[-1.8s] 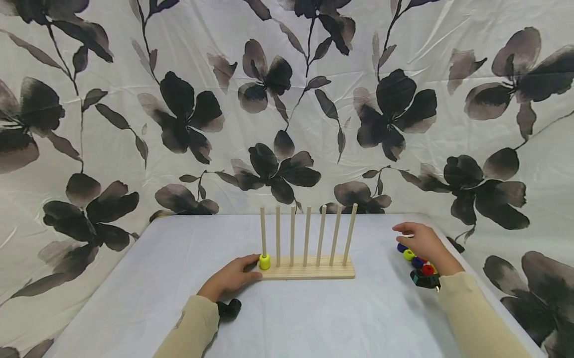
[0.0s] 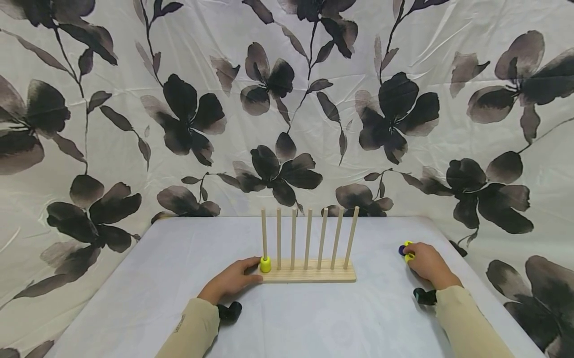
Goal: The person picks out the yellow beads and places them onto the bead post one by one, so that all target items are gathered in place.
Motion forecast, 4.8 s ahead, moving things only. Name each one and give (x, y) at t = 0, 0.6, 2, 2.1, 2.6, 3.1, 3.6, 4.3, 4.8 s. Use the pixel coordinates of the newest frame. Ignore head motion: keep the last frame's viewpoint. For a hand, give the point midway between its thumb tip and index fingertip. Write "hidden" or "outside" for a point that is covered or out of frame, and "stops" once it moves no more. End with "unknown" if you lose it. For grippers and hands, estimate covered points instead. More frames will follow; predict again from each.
yellow bead: (409, 258) (407, 258) (386, 238) (386, 236) (380, 229) (378, 214) (371, 201) (341, 195) (321, 194)
right hand: (398, 258) (396, 259) (371, 238) (371, 235) (367, 228) (365, 214) (359, 201) (329, 196) (310, 195)

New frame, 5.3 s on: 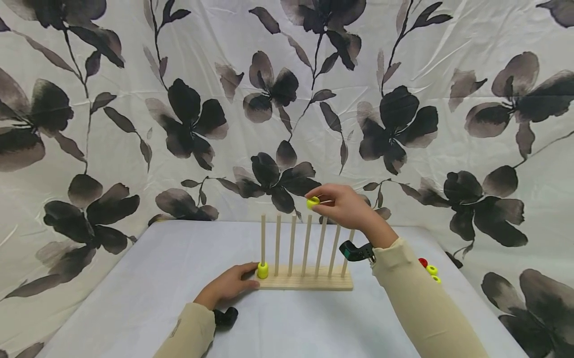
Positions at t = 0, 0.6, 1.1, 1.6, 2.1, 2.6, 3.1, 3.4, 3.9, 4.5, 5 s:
yellow bead: (313, 202) (298, 205) (285, 208) (275, 209) (270, 211) (264, 211) (263, 213) (262, 212) (263, 262) stops
right hand: (301, 203) (286, 207) (274, 209) (266, 211) (260, 212) (254, 211) (254, 213) (254, 213) (256, 212) (271, 206) (290, 202)

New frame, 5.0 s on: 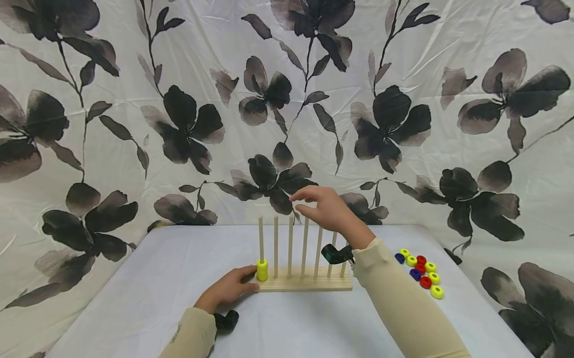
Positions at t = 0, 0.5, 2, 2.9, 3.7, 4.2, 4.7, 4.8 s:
right hand: (286, 204) (304, 199) (355, 206) (371, 222) (382, 237) (388, 246) (393, 253) (394, 254)

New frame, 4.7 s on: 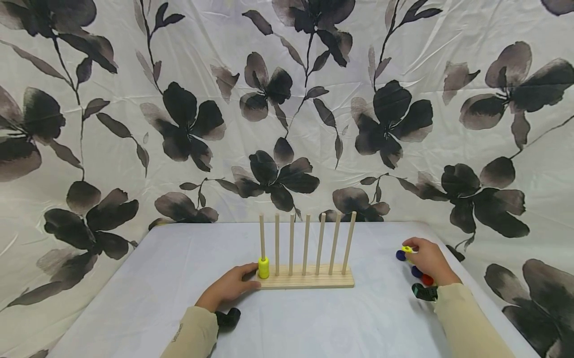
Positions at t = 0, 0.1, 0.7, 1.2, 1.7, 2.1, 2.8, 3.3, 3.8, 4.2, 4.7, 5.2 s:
yellow bead: (411, 256) (411, 256) (411, 254) (411, 254) (410, 256) (410, 256) (407, 251) (400, 248) (393, 245) (389, 241) (382, 235) (378, 231)
right hand: (395, 250) (395, 251) (397, 254) (398, 255) (399, 257) (400, 256) (393, 251) (385, 249) (378, 245) (375, 239) (367, 234) (364, 230)

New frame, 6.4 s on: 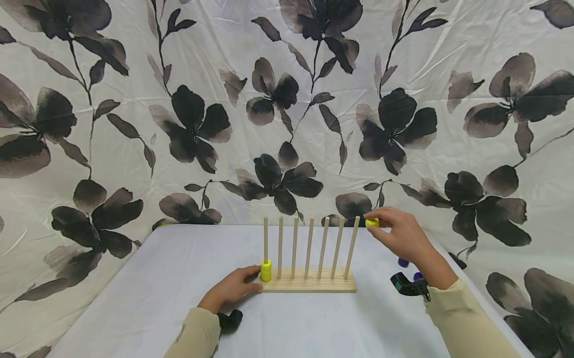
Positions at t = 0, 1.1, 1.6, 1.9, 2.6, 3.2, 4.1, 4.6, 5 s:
yellow bead: (372, 223) (347, 212) (335, 210) (330, 207) (312, 204) (302, 203) (277, 209) (269, 210) (267, 211)
right hand: (357, 222) (332, 214) (321, 212) (319, 207) (301, 205) (292, 205) (268, 210) (260, 210) (257, 211)

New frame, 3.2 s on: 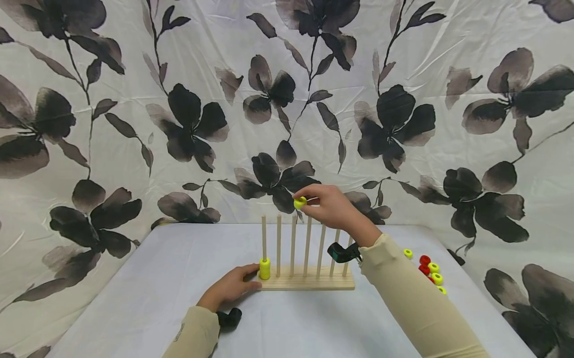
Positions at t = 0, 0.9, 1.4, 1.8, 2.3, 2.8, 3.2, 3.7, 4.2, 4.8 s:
yellow bead: (300, 202) (275, 208) (267, 209) (265, 210) (264, 213) (265, 257) stops
right hand: (289, 203) (265, 208) (257, 209) (255, 210) (254, 213) (255, 215) (256, 214) (269, 210) (289, 204) (316, 199)

